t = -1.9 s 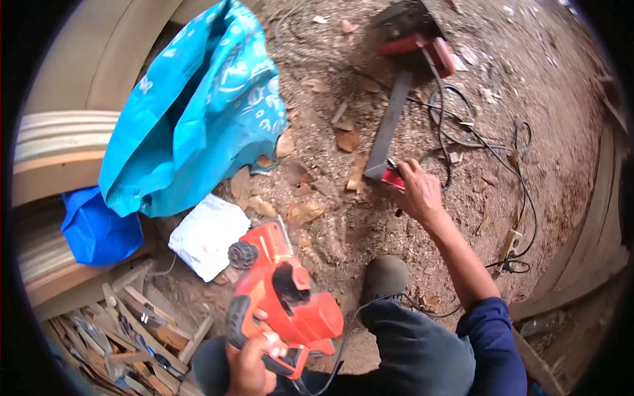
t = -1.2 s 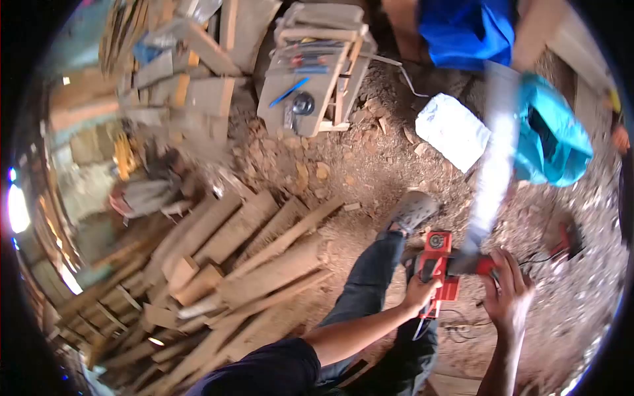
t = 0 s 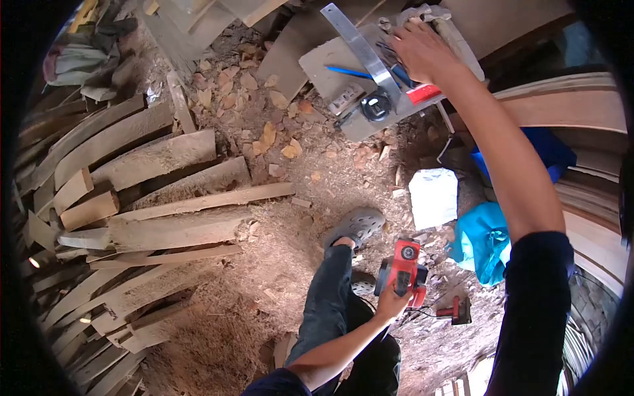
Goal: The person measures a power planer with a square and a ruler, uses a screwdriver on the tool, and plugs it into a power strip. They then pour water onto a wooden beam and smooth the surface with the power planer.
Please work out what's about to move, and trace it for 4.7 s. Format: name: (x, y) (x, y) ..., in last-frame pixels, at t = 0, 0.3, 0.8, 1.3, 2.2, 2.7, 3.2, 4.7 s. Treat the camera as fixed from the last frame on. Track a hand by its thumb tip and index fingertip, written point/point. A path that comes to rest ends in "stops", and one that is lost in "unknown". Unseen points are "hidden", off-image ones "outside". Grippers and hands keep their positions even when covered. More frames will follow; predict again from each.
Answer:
red power planer: (403, 274) (419, 299) outside outside outside outside outside outside
clear plastic bottle: hidden hidden hidden hidden (295, 384) (295, 384) (295, 384) outside
left hand: (411, 292)/(408, 284) (417, 313)/(416, 308) outside unknown
right hand: (409, 59)/(398, 47) (436, 281)/(451, 259) outside outside outside outside outside outside

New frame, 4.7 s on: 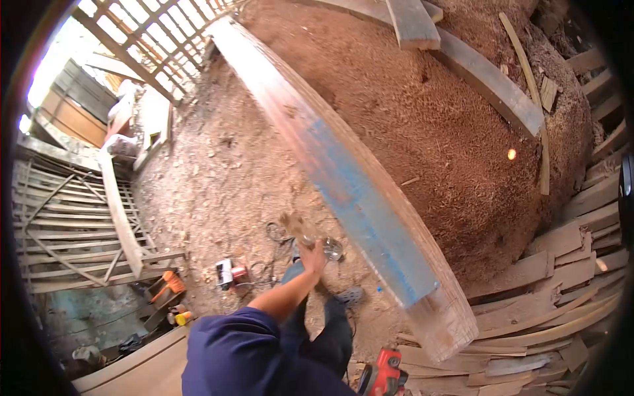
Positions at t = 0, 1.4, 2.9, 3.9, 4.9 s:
red power planer: (384, 374) (327, 330) (333, 375) (354, 367) (329, 358)
clear plastic bottle: (310, 238) (213, 46) hidden hidden hidden
black power cord: (316, 317) (316, 317) (316, 317) (316, 317) (300, 279)
left hand: (320, 238)/(305, 233) (208, 53)/(211, 45) (354, 233)/(348, 231) (344, 251)/(342, 245) (219, 193)/(227, 190)
right hand: (376, 377)/(392, 373) (315, 345)/(326, 345) (316, 383)/(328, 382) (352, 380)/(347, 377) outside

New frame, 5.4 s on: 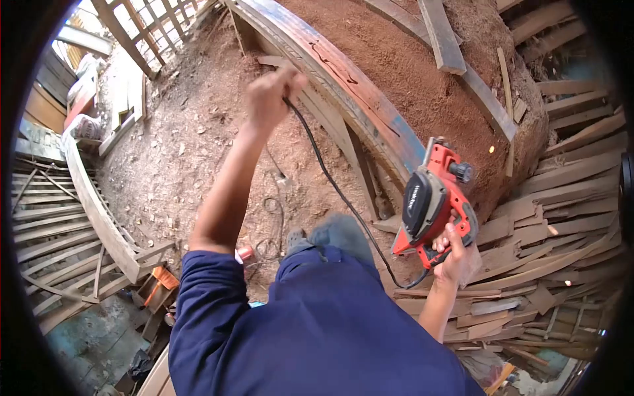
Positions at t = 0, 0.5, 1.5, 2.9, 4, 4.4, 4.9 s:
red power planer: (436, 203) (401, 138) (323, 49) (362, 78) (389, 109) (351, 67) (419, 142)
beige power strip: (284, 186) (274, 154) stops
black power cord: (337, 188) (351, 188) (289, 134) (310, 151) (354, 156) (323, 129) (372, 156)
left hand: (307, 84)/(299, 81) (311, 168)/(306, 171) (266, 164)/(268, 167) (279, 165)/(280, 167) (307, 159)/(302, 162) (279, 157)/(276, 162) (338, 159)/(333, 160)
right hand: (448, 224)/(453, 211) (409, 151)/(410, 145) (316, 35)/(314, 32) (366, 77)/(360, 69) (398, 116)/(399, 112) (355, 66)/(354, 61) (431, 155)/(433, 152)

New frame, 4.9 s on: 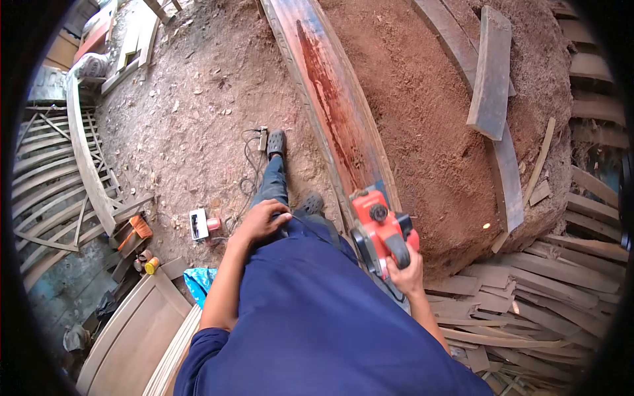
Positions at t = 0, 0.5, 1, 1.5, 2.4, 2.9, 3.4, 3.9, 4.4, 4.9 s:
red power planer: (384, 233) (341, 142) (295, 28) (317, 85) (318, 78) (343, 114) (388, 249) (390, 243) (390, 256) (375, 195)
black power cord: (322, 230) (287, 191) (258, 118) (249, 170) (278, 150) (301, 191) (333, 228) (293, 196) (293, 196) (338, 245)
left hand: (287, 215)/(284, 211) (233, 196)/(232, 195) (214, 179)/(217, 180) (220, 186)/(223, 187) (216, 189)/(218, 188) (262, 193)/(256, 180) (305, 200)/(308, 187) (401, 242)/(405, 224) (399, 245)/(403, 228) (324, 226)/(330, 208)
right hand: (388, 256)/(394, 250) (345, 152)/(351, 144) (293, 11)/(297, 17) (321, 78)/(318, 64) (317, 73)/(319, 65) (349, 130)/(352, 113) (390, 274)/(395, 266) (387, 269)/(392, 257) (388, 279)/(393, 270) (381, 211)/(385, 202)

